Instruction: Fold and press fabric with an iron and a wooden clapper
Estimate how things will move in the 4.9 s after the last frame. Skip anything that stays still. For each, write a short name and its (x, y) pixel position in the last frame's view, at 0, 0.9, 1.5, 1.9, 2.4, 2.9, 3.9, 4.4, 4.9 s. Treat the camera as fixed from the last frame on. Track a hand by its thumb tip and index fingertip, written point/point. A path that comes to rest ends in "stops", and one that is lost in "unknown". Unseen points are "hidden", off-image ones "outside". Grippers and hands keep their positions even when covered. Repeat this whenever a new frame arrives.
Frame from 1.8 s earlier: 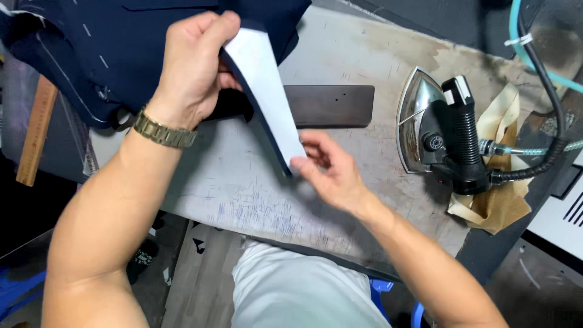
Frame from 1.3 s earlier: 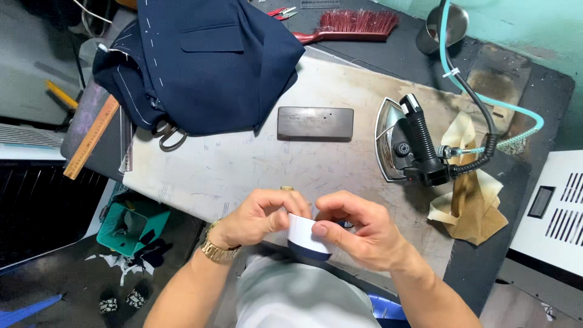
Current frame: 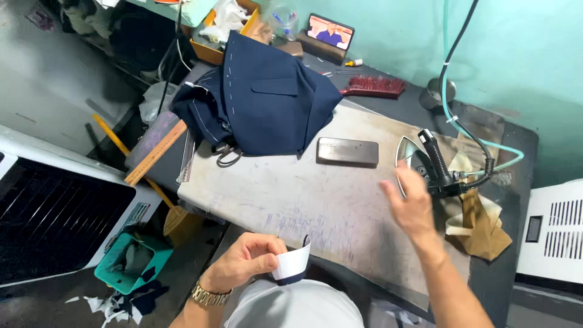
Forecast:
white and navy collar piece: (292, 264) (251, 258) (260, 248) (247, 234) (208, 213) (205, 218) (281, 226) (292, 218) (309, 235)
left hand: (279, 256)/(284, 263) (239, 247)/(242, 253) (255, 228)/(247, 241) (243, 210)/(233, 221) (228, 198)/(211, 202) (214, 194)/(202, 205) (274, 196)/(260, 214) (299, 201)/(280, 213) (303, 214)/(284, 225)
right hand: (381, 184)/(388, 169) (258, 238)/(259, 241) (267, 217)/(265, 221) (269, 202)/(265, 214) (227, 195)/(231, 205) (234, 190)/(230, 204) (301, 209)/(304, 210) (305, 193)/(302, 194) (318, 197)/(315, 213)

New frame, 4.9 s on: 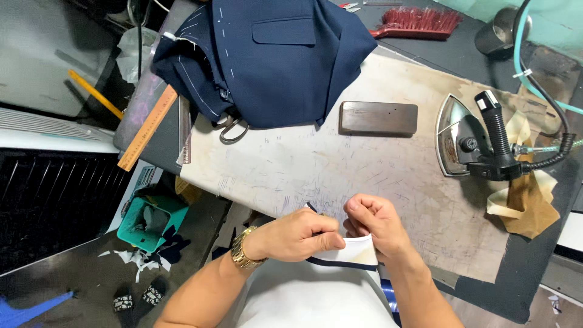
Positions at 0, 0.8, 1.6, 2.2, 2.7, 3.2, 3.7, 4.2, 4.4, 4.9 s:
white and navy collar piece: (346, 252) (405, 177) (387, 119) (388, 180) (368, 183) (375, 163) (397, 167) (360, 181) (359, 180) (353, 188)
navy suit jacket with basting stitches: (269, 59) (274, 55) (279, 50) (319, 107) (304, 107) (296, 115) (304, 122) (305, 145) (304, 149) (302, 152)
left hand: (343, 237)/(318, 247) (172, 60)/(161, 42) (152, 26)/outside (232, 148)/(236, 162) (175, 150)/(178, 164) (273, 194)/(265, 175) (263, 191)/(272, 179) (274, 188)/(279, 188) stops
right hand: (353, 197)/(349, 215) (377, 186)/(372, 178) (387, 81)/(389, 90) (356, 186)/(363, 191) (303, 180)/(298, 167) (292, 154)/(285, 140) (324, 177)/(326, 168) (295, 203)/(294, 189) (301, 199)/(299, 189) (298, 203)/(294, 194)

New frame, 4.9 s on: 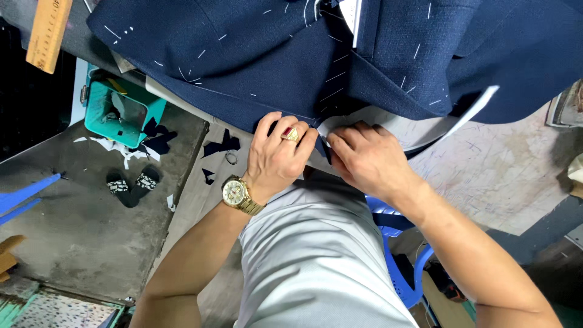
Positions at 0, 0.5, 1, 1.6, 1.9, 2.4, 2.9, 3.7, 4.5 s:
white and navy collar piece: (428, 144) (424, 163) (407, 172) (556, 179) (532, 169) (430, 122) (414, 111) (402, 103) (400, 97)
navy suit jacket with basting stitches: (346, 59) (344, 59) (346, 58) (347, 58) (322, 52) (336, 62) (307, 59) (297, 54) (294, 44)
left hand: (308, 131)/(313, 132) (307, 136)/(311, 128) (308, 134)/(313, 125) (314, 162)/(312, 140) (398, 67)/(412, 62) (308, 149)/(317, 116) (286, 125)/(294, 119) (290, 121)/(299, 117) (294, 114)/(301, 113)
right hand: (333, 149)/(331, 136) (346, 140)/(351, 138) (323, 165)/(320, 154) (472, 169)/(462, 153) (504, 171)/(477, 153) (341, 113)/(335, 107) (320, 131)/(314, 127) (310, 126)/(315, 134) (308, 124)/(314, 133)

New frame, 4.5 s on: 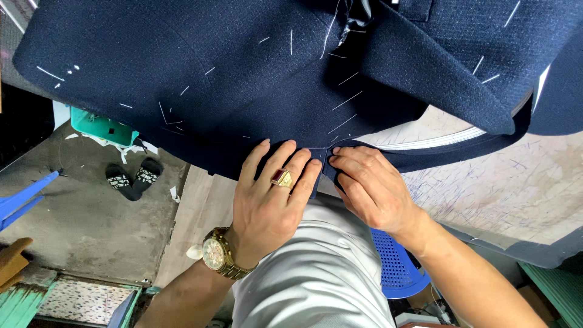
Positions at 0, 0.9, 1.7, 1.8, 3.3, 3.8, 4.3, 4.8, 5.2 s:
white and navy collar piece: (455, 146) (450, 147) (450, 148) (450, 148) (468, 145) (529, 140) (534, 152) stops
navy suit jacket with basting stitches: (310, 73) (308, 75) (309, 76) (310, 77) (311, 74) outside outside stops
left hand: (313, 167)/(320, 161) (308, 166)/(313, 167) (309, 166)/(312, 166) (309, 166)/(312, 166) (297, 174)/(307, 172) (317, 210)/(313, 182) (395, 164)/(406, 158) outside outside
right hand: (330, 173)/(337, 180) (333, 172)/(338, 180) (333, 170)/(337, 178) (333, 170)/(336, 177) (338, 164)/(338, 171) (397, 176)/(402, 164) (461, 220)/(461, 207) (387, 233)/(383, 223) (466, 241)/(544, 179)

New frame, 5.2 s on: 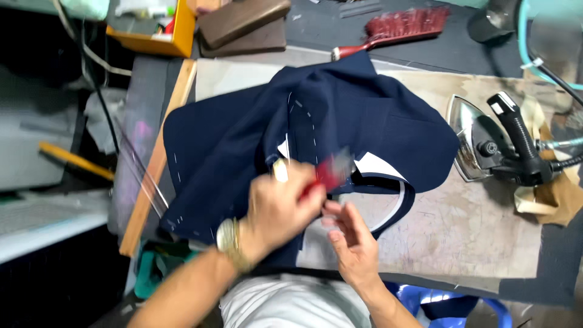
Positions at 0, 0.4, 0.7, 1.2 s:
navy suit jacket with basting stitches: (305, 141) (305, 141) (296, 187) (292, 196)
red thread snips: (330, 173) (361, 243) (331, 250) (299, 254)
left hand: (317, 183)/(311, 182) (318, 283)/(312, 273) (294, 246)/(295, 245) (292, 245)/(293, 245)
right hand: (334, 234)/(348, 203) (371, 235)/(354, 232) (344, 255)/(334, 251) (317, 256)/(311, 259)

